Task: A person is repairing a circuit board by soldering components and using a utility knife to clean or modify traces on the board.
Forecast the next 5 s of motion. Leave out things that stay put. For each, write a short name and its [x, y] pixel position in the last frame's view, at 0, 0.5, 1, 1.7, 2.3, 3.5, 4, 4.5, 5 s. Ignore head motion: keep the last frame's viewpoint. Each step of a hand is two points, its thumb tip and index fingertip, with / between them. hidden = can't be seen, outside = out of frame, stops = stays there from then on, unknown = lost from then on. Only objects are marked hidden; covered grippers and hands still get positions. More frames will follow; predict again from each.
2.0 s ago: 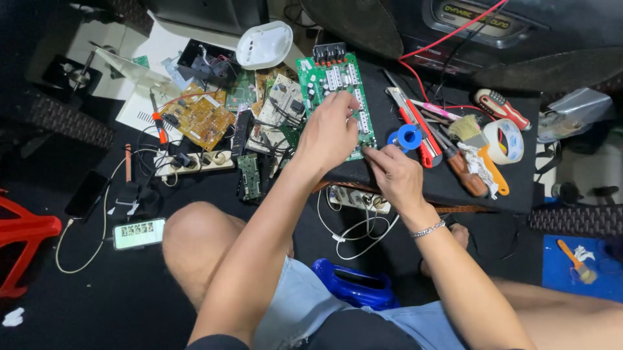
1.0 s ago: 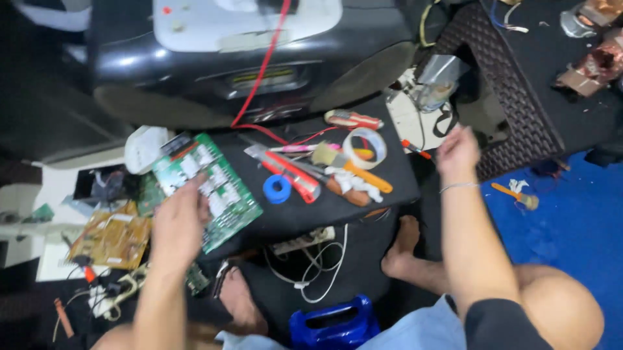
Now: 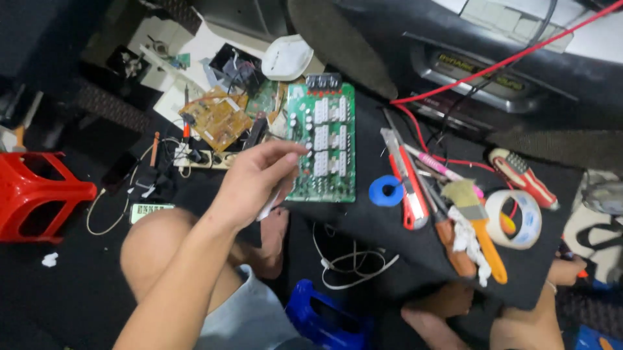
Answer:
orange-handled soldering iron: [576, 268] [599, 253] outside [476, 217] [471, 224] [474, 229] [470, 231] [467, 235] [464, 237]
metal tweezers: [272, 200] [321, 198] [276, 191] [294, 214] [298, 209] [301, 207] [300, 205] [301, 200] [303, 197]
left hand: [292, 155]/[301, 151] [328, 191]/[315, 171] [291, 188]/[295, 185] [305, 215]/[309, 210] [304, 212]/[308, 206] [305, 212]/[310, 206] [306, 212]/[309, 206] [306, 206]/[310, 203] [307, 205]/[311, 201]

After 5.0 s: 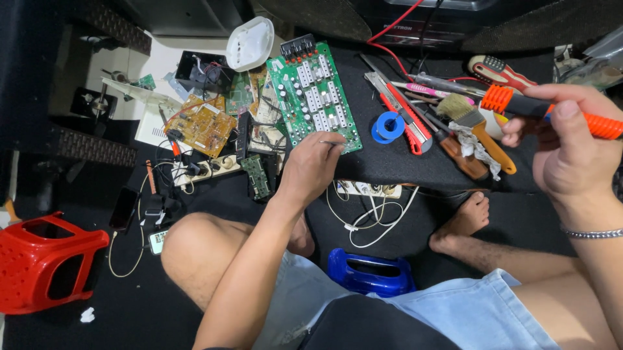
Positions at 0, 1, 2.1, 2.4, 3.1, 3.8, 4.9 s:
orange-handled soldering iron: [502, 100] [502, 105] [413, 197] [407, 199] [405, 199] [401, 199] [400, 198]
metal tweezers: [332, 143] [332, 143] [341, 148] [339, 150] [337, 151] [337, 152] [342, 158]
left hand: [338, 149]/[341, 143] [338, 148]/[341, 141] [347, 149]/[350, 142] [348, 150]/[350, 143] [348, 150]/[350, 144] [348, 151]/[350, 145] [351, 153]/[350, 147]
right hand: [561, 103]/[536, 95] [560, 108]/[534, 101] [419, 210]/[422, 200] [413, 209]/[413, 201] [412, 209]/[414, 201] [409, 209]/[410, 200] [408, 208]/[408, 199]

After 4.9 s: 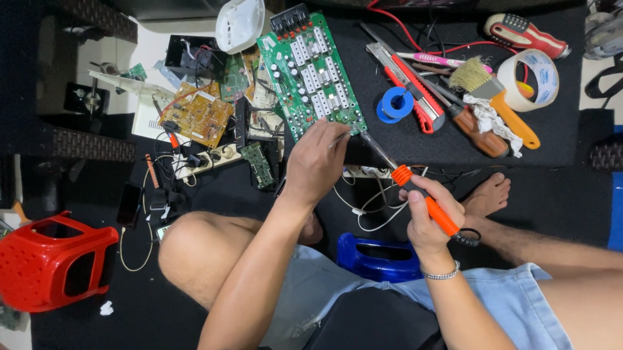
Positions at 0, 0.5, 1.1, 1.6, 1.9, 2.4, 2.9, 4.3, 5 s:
orange-handled soldering iron: [404, 178] [402, 179] [399, 177] [399, 177] [401, 178] [406, 179] [421, 180] [399, 125] [403, 136]
metal tweezers: [339, 139] [337, 140] [336, 138] [336, 137] [338, 137] [336, 137] [332, 136] [306, 133] [289, 153]
left hand: [348, 133]/[347, 126] [346, 134]/[345, 126] [346, 133]/[345, 127] [346, 132]/[346, 126] [347, 132]/[347, 126] [346, 130]/[345, 124] [343, 130]/[341, 122] [321, 150]/[297, 143] [299, 165]/[302, 152]
right hand: [413, 190]/[413, 179] [411, 190]/[412, 179] [407, 187]/[408, 178] [406, 188]/[407, 179] [407, 188]/[408, 179] [415, 192]/[415, 184] [434, 195]/[433, 181] [387, 152]/[385, 136] [395, 162]/[390, 144]

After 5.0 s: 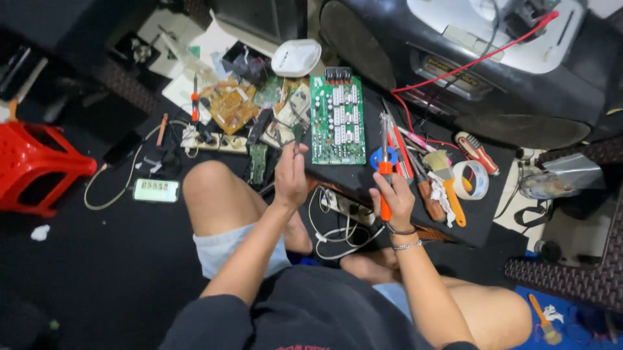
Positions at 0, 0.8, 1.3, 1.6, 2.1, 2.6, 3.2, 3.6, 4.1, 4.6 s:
orange-handled soldering iron: [386, 170] [379, 159] [392, 169] [394, 174] [398, 211] [394, 211] [392, 213] [390, 213] stops
metal tweezers: [297, 144] [320, 152] [334, 179] [327, 173] [339, 156] stops
left hand: [300, 155]/[307, 149] [341, 159]/[347, 159] [365, 193]/[364, 184] [356, 177]/[357, 170] [353, 154]/[353, 147] [356, 153]/[355, 147] stops
right hand: [372, 189]/[374, 173] [356, 174]/[367, 168] [373, 179]/[379, 177] [366, 198]/[378, 180] [401, 229]/[406, 215] [402, 229]/[404, 217] [396, 230]/[401, 217] [392, 230]/[396, 216] stops

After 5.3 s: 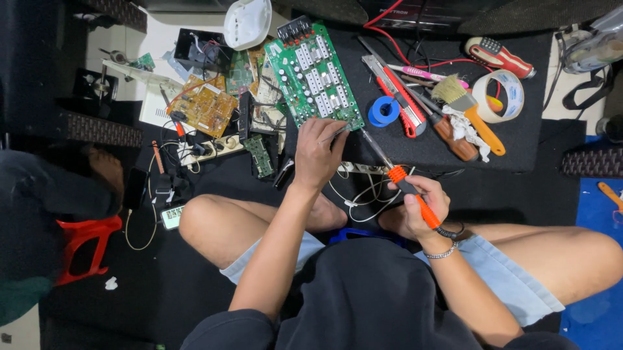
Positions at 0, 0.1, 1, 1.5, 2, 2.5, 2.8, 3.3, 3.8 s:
orange-handled soldering iron: [399, 177] [399, 177] [394, 174] [390, 170] stops
right hand: [407, 194]/[405, 177] [408, 195]/[406, 177] [402, 188]/[400, 173] [398, 185]/[397, 170] stops

